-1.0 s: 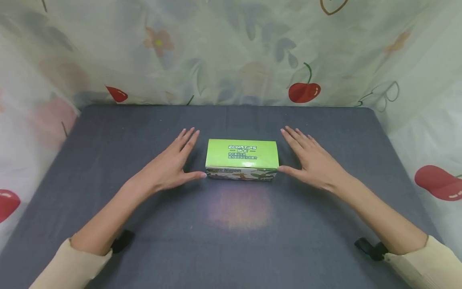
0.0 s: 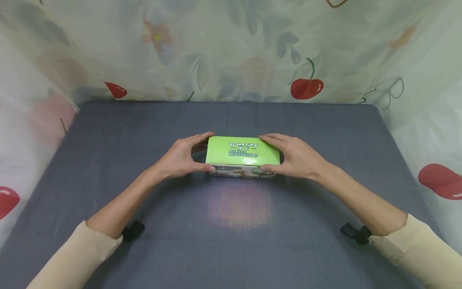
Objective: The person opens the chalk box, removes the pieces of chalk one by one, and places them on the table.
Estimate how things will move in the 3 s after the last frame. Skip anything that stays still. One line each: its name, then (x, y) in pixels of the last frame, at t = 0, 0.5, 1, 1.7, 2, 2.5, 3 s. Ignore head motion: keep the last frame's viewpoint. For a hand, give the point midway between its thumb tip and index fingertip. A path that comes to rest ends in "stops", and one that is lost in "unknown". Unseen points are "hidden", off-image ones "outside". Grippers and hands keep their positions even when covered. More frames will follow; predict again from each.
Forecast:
right hand: (259, 153) (259, 153) (260, 150) (268, 148) (273, 151) (280, 148) (283, 144)

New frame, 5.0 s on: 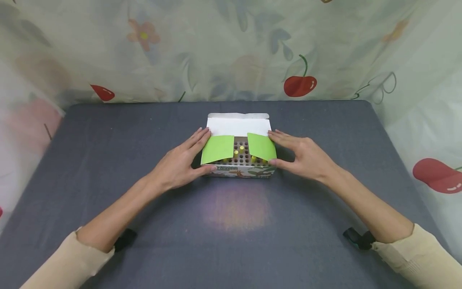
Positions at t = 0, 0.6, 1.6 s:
left hand: (214, 149) (218, 145) (219, 141)

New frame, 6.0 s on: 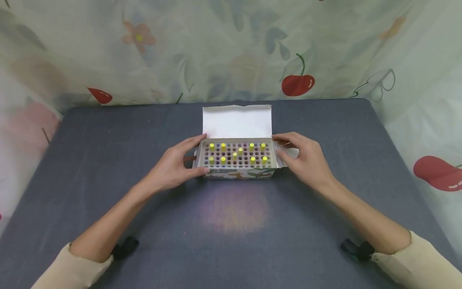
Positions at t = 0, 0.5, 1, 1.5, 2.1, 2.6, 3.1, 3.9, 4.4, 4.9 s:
yellow chalk stick: (263, 147) (263, 147) (263, 147) (263, 147) (264, 143) (262, 142) (263, 139) (259, 153) (249, 169) (237, 186)
right hand: (273, 146) (264, 146) (260, 148) (261, 146) (262, 141) (261, 138) (262, 132) (256, 142) (247, 157) (237, 171)

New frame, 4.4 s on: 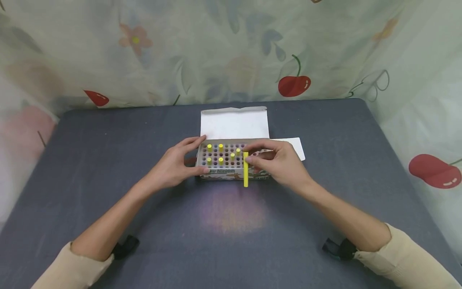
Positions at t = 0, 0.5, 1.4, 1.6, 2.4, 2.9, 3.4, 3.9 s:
yellow chalk stick: (246, 169) (235, 186) (224, 209) stops
right hand: (244, 157) (235, 172) (224, 194) (223, 195) (223, 196) (225, 192) (235, 177) (251, 160)

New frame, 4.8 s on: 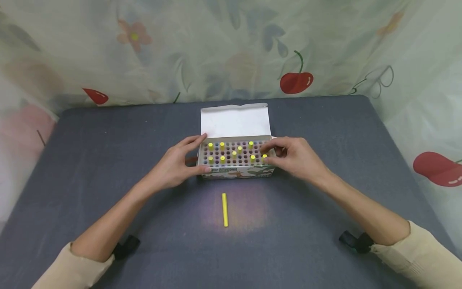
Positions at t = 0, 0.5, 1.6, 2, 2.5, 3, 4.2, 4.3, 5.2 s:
yellow chalk stick: (264, 157) (264, 157) (265, 152) (265, 150) (265, 148) (259, 158) (238, 196) (236, 199) (231, 209)
right hand: (262, 157) (260, 159) (263, 149) (262, 145) (264, 138) (258, 148) (236, 183) (234, 185) (231, 194)

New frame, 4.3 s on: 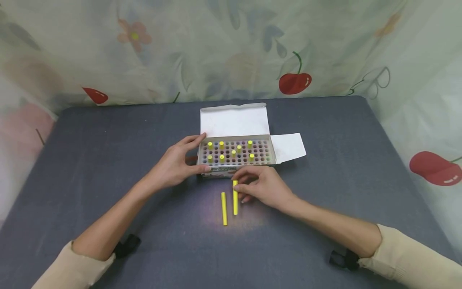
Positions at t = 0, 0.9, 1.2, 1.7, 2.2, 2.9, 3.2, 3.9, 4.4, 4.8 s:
yellow chalk stick: (235, 197) (231, 208) stops
right hand: (233, 184) (230, 193) (230, 194) (232, 193) (234, 189) (248, 161) (250, 155) stops

